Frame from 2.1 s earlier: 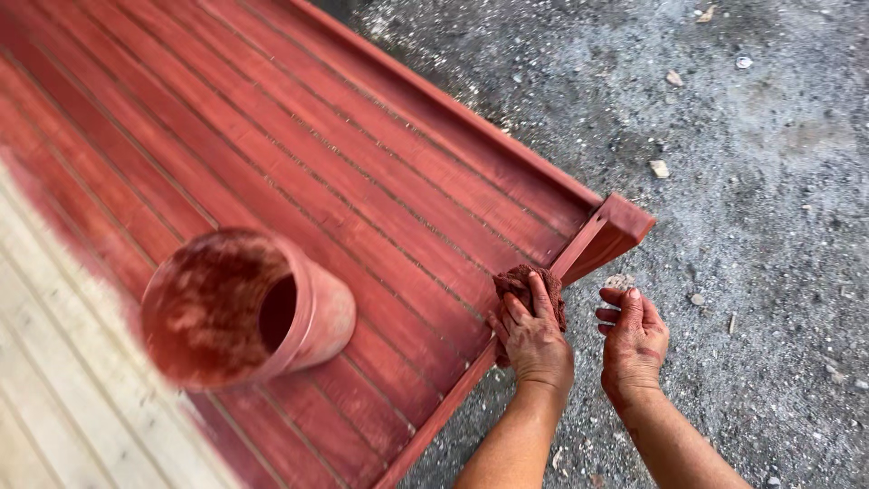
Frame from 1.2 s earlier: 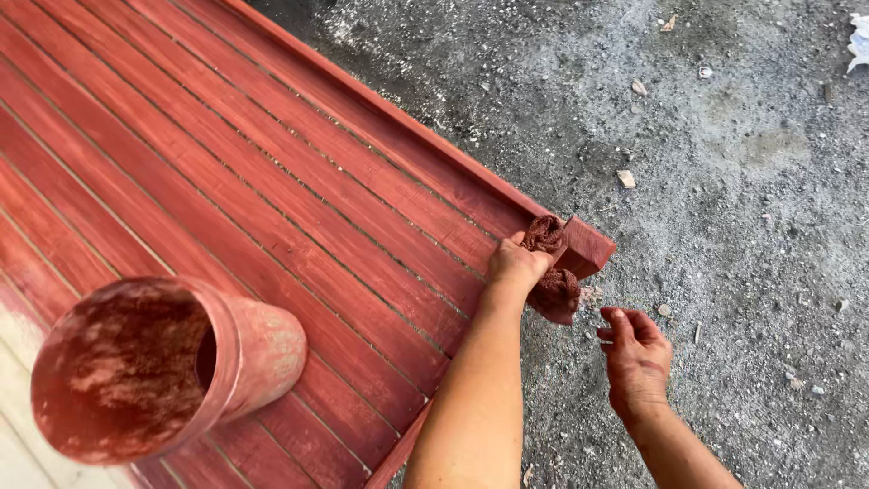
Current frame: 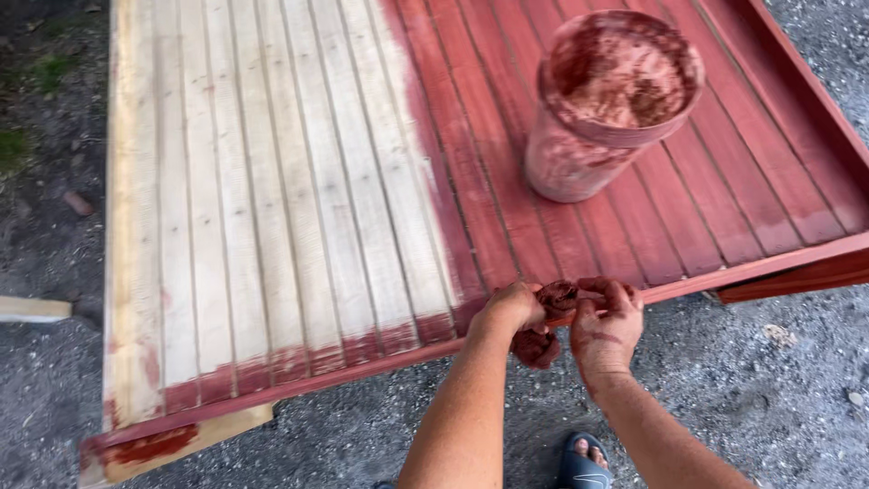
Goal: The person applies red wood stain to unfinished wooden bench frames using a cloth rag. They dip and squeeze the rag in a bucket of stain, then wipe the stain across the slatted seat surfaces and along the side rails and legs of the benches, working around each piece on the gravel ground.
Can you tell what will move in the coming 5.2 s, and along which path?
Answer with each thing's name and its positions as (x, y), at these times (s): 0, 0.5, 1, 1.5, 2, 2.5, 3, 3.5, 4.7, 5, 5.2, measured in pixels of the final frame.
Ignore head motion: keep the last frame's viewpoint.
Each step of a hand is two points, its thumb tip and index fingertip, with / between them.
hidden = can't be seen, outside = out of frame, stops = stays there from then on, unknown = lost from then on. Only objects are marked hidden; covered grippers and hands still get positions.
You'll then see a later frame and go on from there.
red-stained cloth rag: (543, 323) (344, 375) (190, 411) (120, 428) (220, 323) (406, 148) (485, 85) (392, 87) outside outside (71, 192)
red-stained plastic bucket: (608, 106) (608, 106) (608, 106) (608, 106) (608, 106) (608, 106) (602, 99) (557, 103) (1, 192) stops
left hand: (557, 337)/(559, 291) (336, 386)/(358, 341) (169, 424)/(186, 392) (107, 415)/(113, 398) (211, 314)/(223, 287) (399, 132)/(400, 115) (480, 75)/(470, 74) (396, 54)/(385, 54) outside outside (54, 186)/(51, 151)
right hand: (588, 294)/(584, 284) (392, 349)/(381, 334) (244, 380)/(235, 368) (211, 365)/(206, 356) (284, 270)/(280, 266) (495, 104)/(477, 124) (586, 88)/(525, 122) (523, 137)/(499, 131) (153, 195)/(186, 193) (52, 73)/(49, 97) (56, 109)/(65, 134)

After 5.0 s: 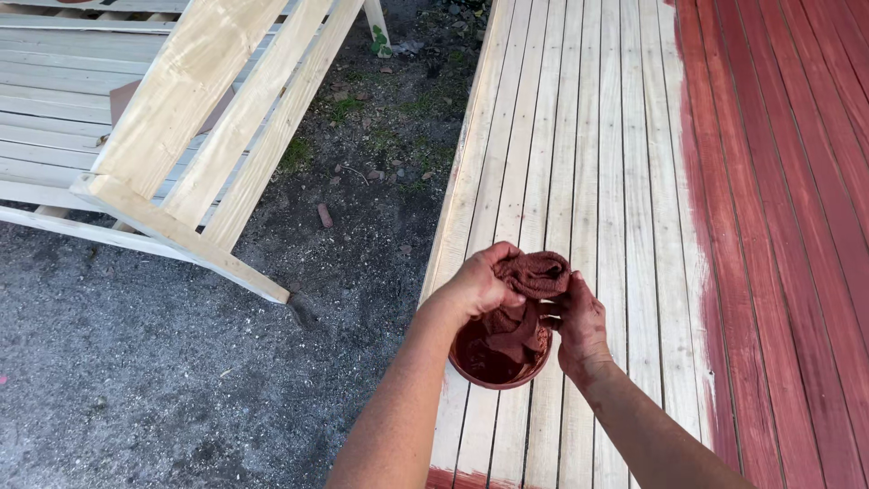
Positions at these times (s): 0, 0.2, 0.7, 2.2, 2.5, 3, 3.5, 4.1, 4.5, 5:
red-stained cloth rag: (520, 302) (503, 329) (504, 329) (511, 280) (496, 335) (504, 323) (508, 310) (495, 329) (505, 274) (486, 307)
left hand: (524, 302)/(526, 262) (500, 324)/(494, 288) (510, 307)/(486, 273) (485, 326)/(473, 321) (480, 337)/(462, 326) (484, 301)/(479, 303) (472, 312)/(494, 307) (479, 344)/(479, 306) (521, 325)/(492, 299) (482, 319)/(470, 292)
right hand: (577, 277)/(549, 279) (550, 289)/(533, 297) (502, 341)/(495, 270) (512, 253)/(507, 228) (505, 329)/(506, 297) (497, 360)/(510, 329) (528, 312)/(516, 288) (499, 323)/(489, 310) (507, 256)/(500, 253) (507, 326)/(503, 293)

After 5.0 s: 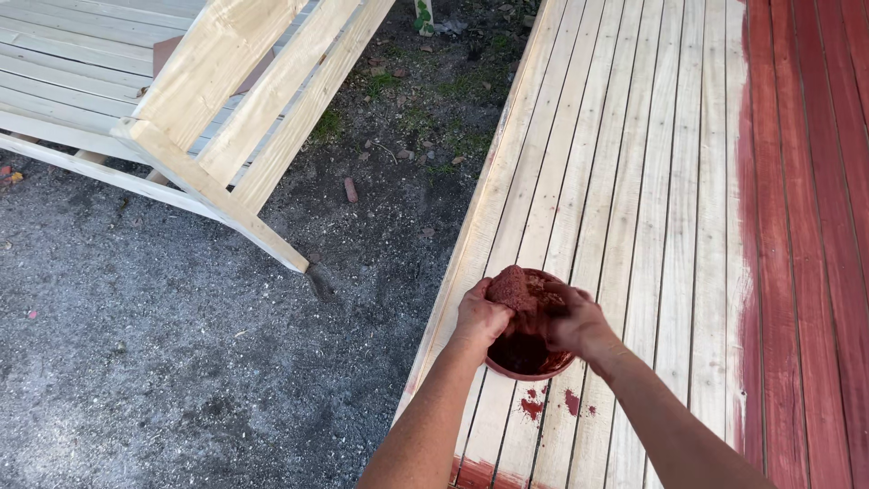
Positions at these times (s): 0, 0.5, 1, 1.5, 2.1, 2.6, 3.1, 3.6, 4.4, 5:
red-stained cloth rag: (519, 296) (540, 300) (538, 313) (530, 328) (537, 303) (559, 281) (555, 292) (558, 292) (557, 280) (553, 280)
left hand: (513, 308)/(501, 279) (531, 327)/(521, 263) (516, 334)/(542, 294) (522, 350)/(510, 334) (531, 325)/(505, 270) (502, 287)/(511, 303) (512, 307)/(521, 295) (517, 303)/(526, 302) (546, 309)/(540, 296) (564, 321)/(568, 312)
right hand: (540, 319)/(538, 285) (521, 334)/(530, 302) (528, 355)/(512, 314) (517, 355)/(520, 319) (536, 296)/(533, 289) (542, 272)/(559, 257) (530, 294)/(547, 273) (546, 285)/(559, 271) (538, 282)/(547, 271) (545, 286)/(543, 272)

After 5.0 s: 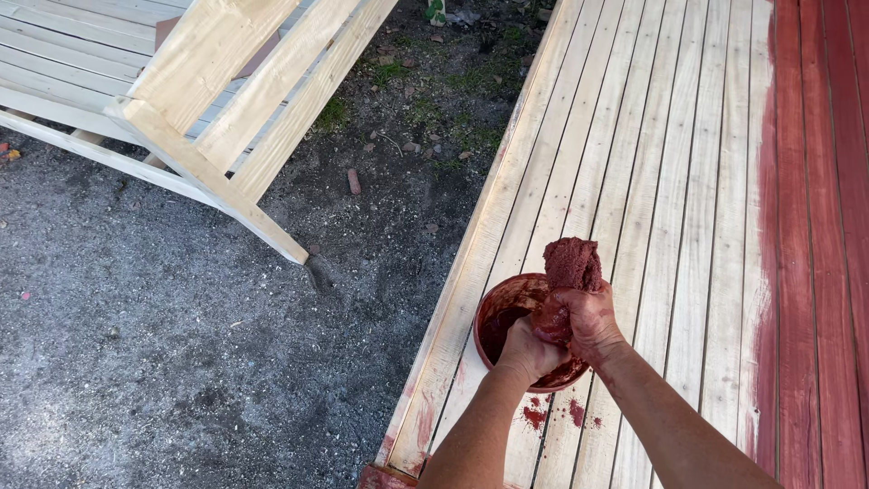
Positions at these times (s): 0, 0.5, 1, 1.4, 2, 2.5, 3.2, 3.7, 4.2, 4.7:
red-stained cloth rag: (565, 287) (556, 288) (559, 294) (558, 294) (571, 305) (580, 302) (554, 375) (449, 457) (341, 487) outside
left hand: (574, 331)/(579, 320) (575, 356)/(575, 336) (581, 361)/(572, 339) (581, 360)/(571, 344) (563, 345)/(547, 305) (568, 304)/(545, 286) (568, 359)/(561, 333) outside/(379, 471) outside outside
right hand: (556, 294)/(554, 278) (550, 303)/(547, 289) (555, 308)/(548, 298) (556, 311)/(548, 299) (555, 298)/(561, 279) (602, 286)/(602, 271) (565, 381)/(575, 336) outside/(473, 453) outside outside

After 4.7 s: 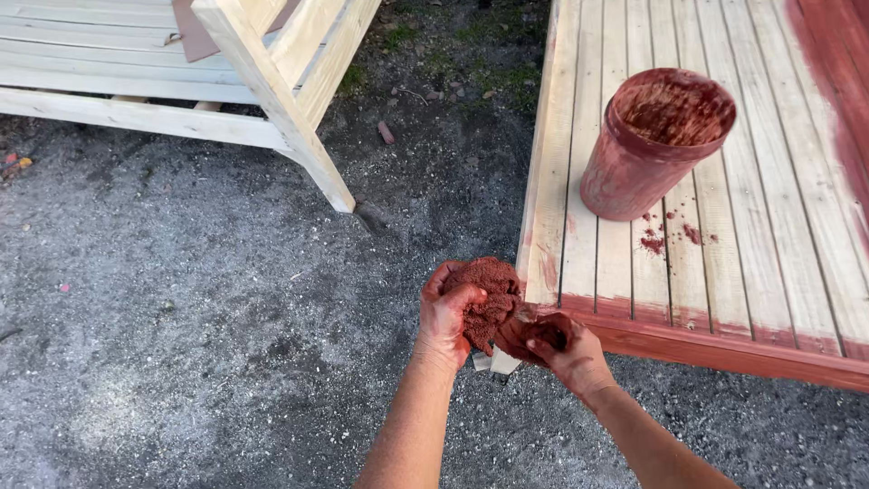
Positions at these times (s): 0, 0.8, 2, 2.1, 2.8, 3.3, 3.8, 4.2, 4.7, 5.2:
red-stained cloth rag: (500, 310) (507, 307) (497, 334) (495, 342) (501, 353) (513, 338) (523, 349) (550, 340) (555, 341) (559, 378)
left hand: (479, 294)/(476, 274) (504, 300)/(500, 274) (515, 330)/(509, 301) (510, 342)/(509, 311) (509, 357)/(508, 328) (530, 333)/(526, 306) (523, 333)/(528, 312) (543, 343)/(560, 327) (543, 357)/(556, 347) (553, 394)/(560, 386)
right hand: (533, 343)/(540, 324) (510, 289)/(510, 282) (501, 334)/(502, 320) (501, 345)/(505, 331) (509, 350)/(511, 337) (522, 324)/(526, 314) (527, 338)/(530, 312) (561, 336)/(573, 315) (544, 340)/(549, 339) (548, 353)/(549, 330)

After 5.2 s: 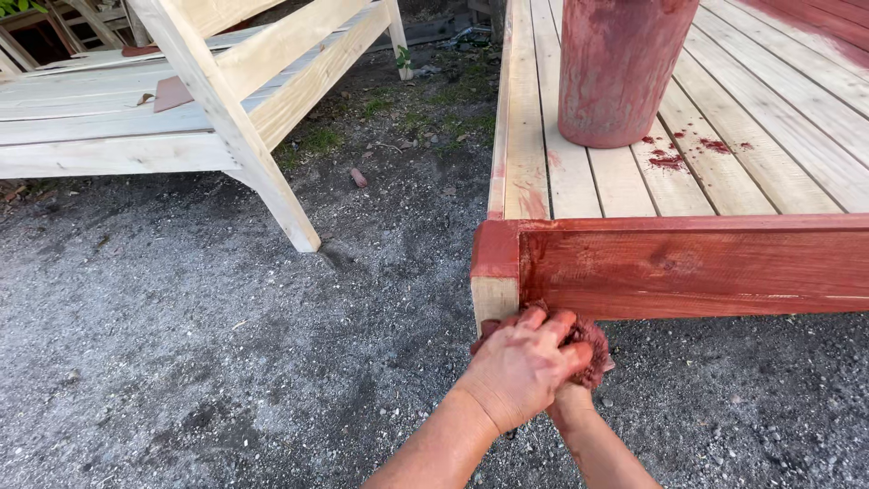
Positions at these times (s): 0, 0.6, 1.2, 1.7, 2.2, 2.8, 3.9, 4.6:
red-stained cloth rag: (570, 346) (532, 259) (559, 261) (567, 357) (545, 272) (540, 381) (534, 384) (520, 401)
left hand: (565, 372)/(575, 360) (528, 308)/(546, 265) (528, 294)/(564, 244) (547, 386)/(580, 356) (507, 327)/(544, 291) (521, 410)/(553, 407) (509, 417)/(529, 415) (511, 444)/(518, 444)
right hand: (544, 304)/(540, 279) (547, 247)/(561, 192) (525, 230)/(546, 182) (529, 339)/(535, 314) (516, 264)/(534, 221) (552, 349)/(522, 342) (525, 340)/(515, 329) (517, 364)/(506, 351)

